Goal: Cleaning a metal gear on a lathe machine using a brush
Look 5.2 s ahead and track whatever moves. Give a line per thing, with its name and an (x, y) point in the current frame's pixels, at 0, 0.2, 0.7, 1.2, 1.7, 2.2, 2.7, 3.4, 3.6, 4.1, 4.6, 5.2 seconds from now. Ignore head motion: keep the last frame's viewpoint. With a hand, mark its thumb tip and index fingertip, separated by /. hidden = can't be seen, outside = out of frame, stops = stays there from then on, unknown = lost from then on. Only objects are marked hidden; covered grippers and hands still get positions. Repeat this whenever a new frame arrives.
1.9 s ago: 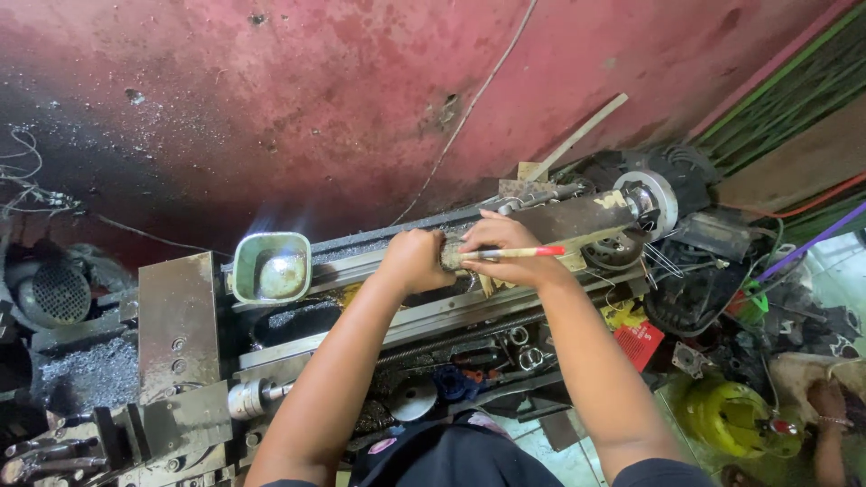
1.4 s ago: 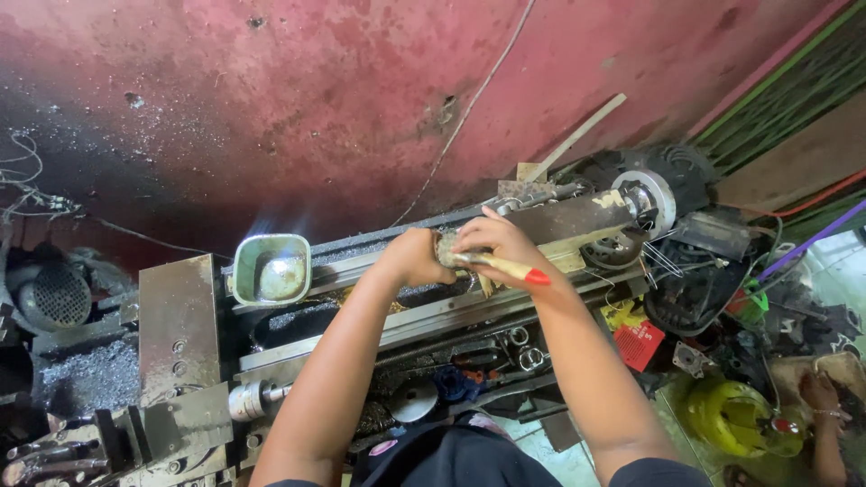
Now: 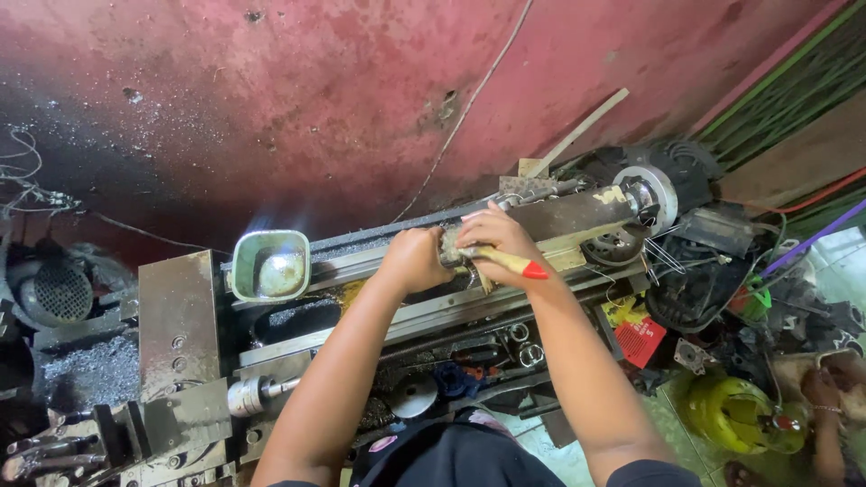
wooden paintbrush with red tip: (498, 257) (506, 247) (503, 253) (507, 244) (512, 242) (497, 223) (505, 226) (513, 230) (499, 237) (495, 261) (505, 247) (495, 261)
right hand: (469, 252)/(460, 251) (480, 254)/(471, 256) (479, 262)/(464, 259) (479, 250)/(468, 250) (479, 250)/(470, 251) (467, 239)/(474, 227) (478, 239)/(476, 229) (474, 235)/(477, 223) (459, 257)/(464, 233) (463, 262)/(458, 247) (470, 247)/(464, 237) (467, 264)/(454, 255)

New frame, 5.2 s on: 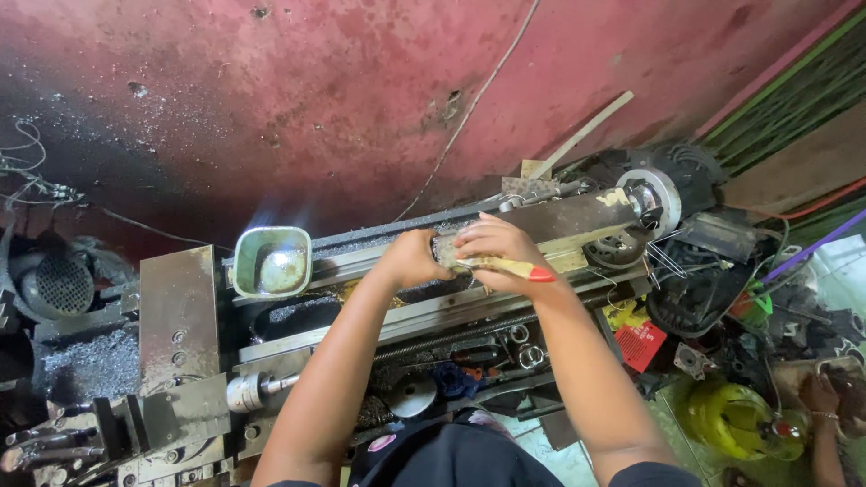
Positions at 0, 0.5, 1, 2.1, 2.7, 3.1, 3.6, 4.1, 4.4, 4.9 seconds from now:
wooden paintbrush with red tip: (498, 264) (507, 254) (509, 250) (496, 271) (503, 257) (504, 258) (506, 251) (509, 245) (499, 259) (500, 257)
right hand: (470, 265)/(457, 257) (482, 260)/(468, 261) (485, 257)/(471, 253) (475, 261)/(458, 260) (483, 258)/(469, 258) (484, 255)/(467, 257) (485, 249)/(473, 253) (489, 243)/(476, 245) (479, 253)/(464, 256) (476, 250)/(464, 255)

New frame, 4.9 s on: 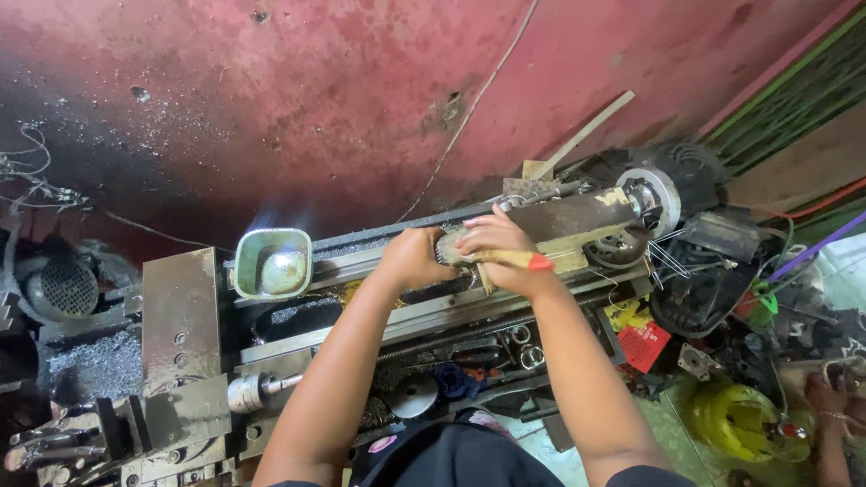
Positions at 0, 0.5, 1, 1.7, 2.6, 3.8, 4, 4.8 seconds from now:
left hand: (458, 276)/(445, 246) (458, 276)/(444, 251) (464, 272)/(452, 232) (411, 220)/(398, 211) (365, 214)/(367, 215) (455, 279)/(453, 231) (456, 275)/(449, 235) (456, 274)/(448, 238)

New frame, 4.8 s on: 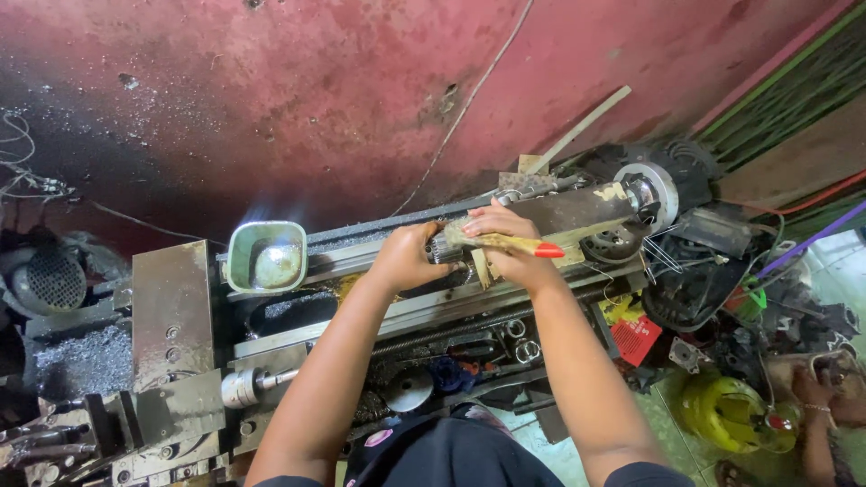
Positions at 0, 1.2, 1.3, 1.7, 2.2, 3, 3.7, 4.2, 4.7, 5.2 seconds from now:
wooden paintbrush with red tip: (502, 241) (493, 249) (492, 248) (495, 251) (500, 255) (498, 251) (472, 226) (489, 234) stops
left hand: (454, 268)/(446, 232) (398, 200)/(405, 206) (405, 229)/(413, 193) (455, 282)/(455, 225) (452, 269)/(445, 228) (453, 269)/(445, 243) (444, 263)/(442, 226) (449, 273)/(441, 235) (454, 271)/(440, 240) (450, 272)/(435, 242)
right hand: (476, 239)/(469, 239) (473, 246)/(462, 243) (474, 246)/(462, 243) (480, 254)/(466, 252) (476, 259)/(468, 247) (475, 261)/(468, 257) (458, 258)/(464, 249) (460, 254)/(471, 239) (460, 256)/(459, 241) (456, 256)/(454, 241)

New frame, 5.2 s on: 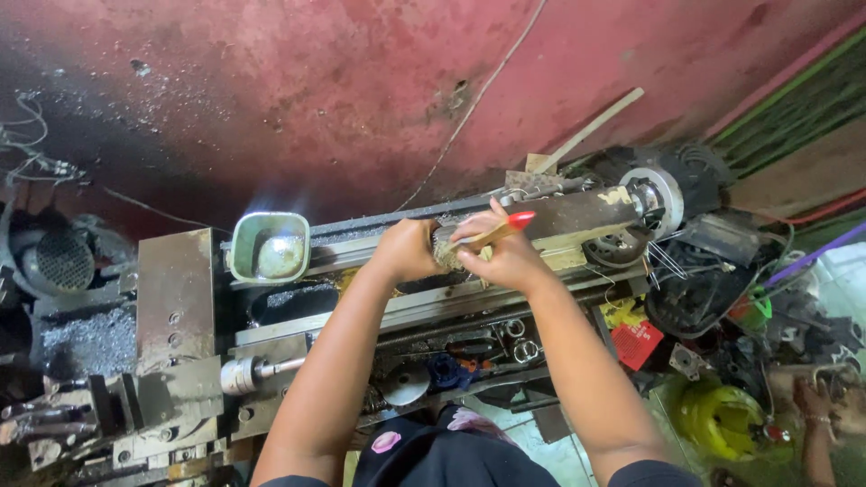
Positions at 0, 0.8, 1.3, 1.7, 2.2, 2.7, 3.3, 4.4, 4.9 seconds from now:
left hand: (449, 271)/(436, 240) (442, 266)/(439, 223) (445, 266)/(437, 232) (448, 266)/(437, 237) (446, 271)/(434, 240) (453, 267)/(435, 257) (454, 249)/(440, 237) (452, 271)/(438, 236) (457, 271)/(440, 245)
right hand: (455, 255)/(454, 241) (467, 243)/(471, 236) (465, 245)/(470, 240) (463, 234)/(469, 225) (462, 238)/(464, 231) (466, 234)/(466, 231) (463, 228)/(466, 221) (461, 246)/(467, 242) (466, 235)/(469, 233)

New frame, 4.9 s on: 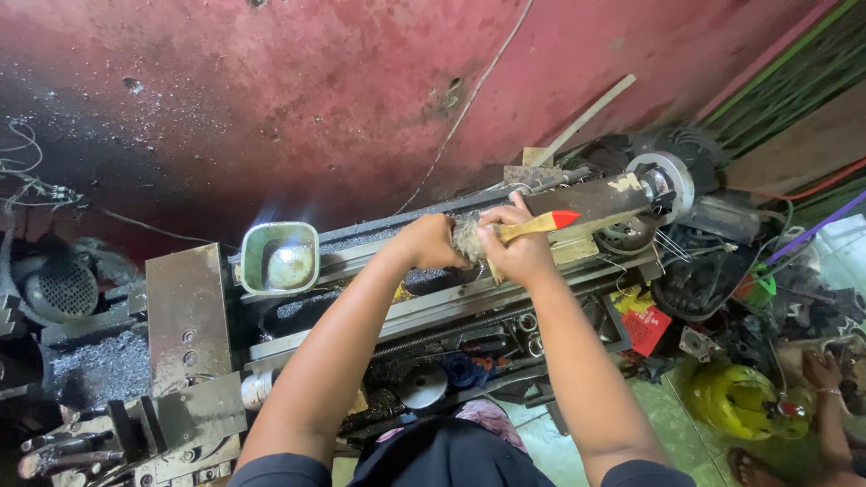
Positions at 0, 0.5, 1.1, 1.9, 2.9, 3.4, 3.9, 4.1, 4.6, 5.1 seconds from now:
left hand: (474, 269)/(454, 244) (469, 256)/(462, 262) (473, 251)/(470, 223) (465, 270)/(456, 231) (465, 268)/(454, 235) (466, 268)/(454, 233) (465, 268)/(457, 234) (467, 268)/(458, 236) (471, 268)/(455, 244) (472, 264)/(456, 244)

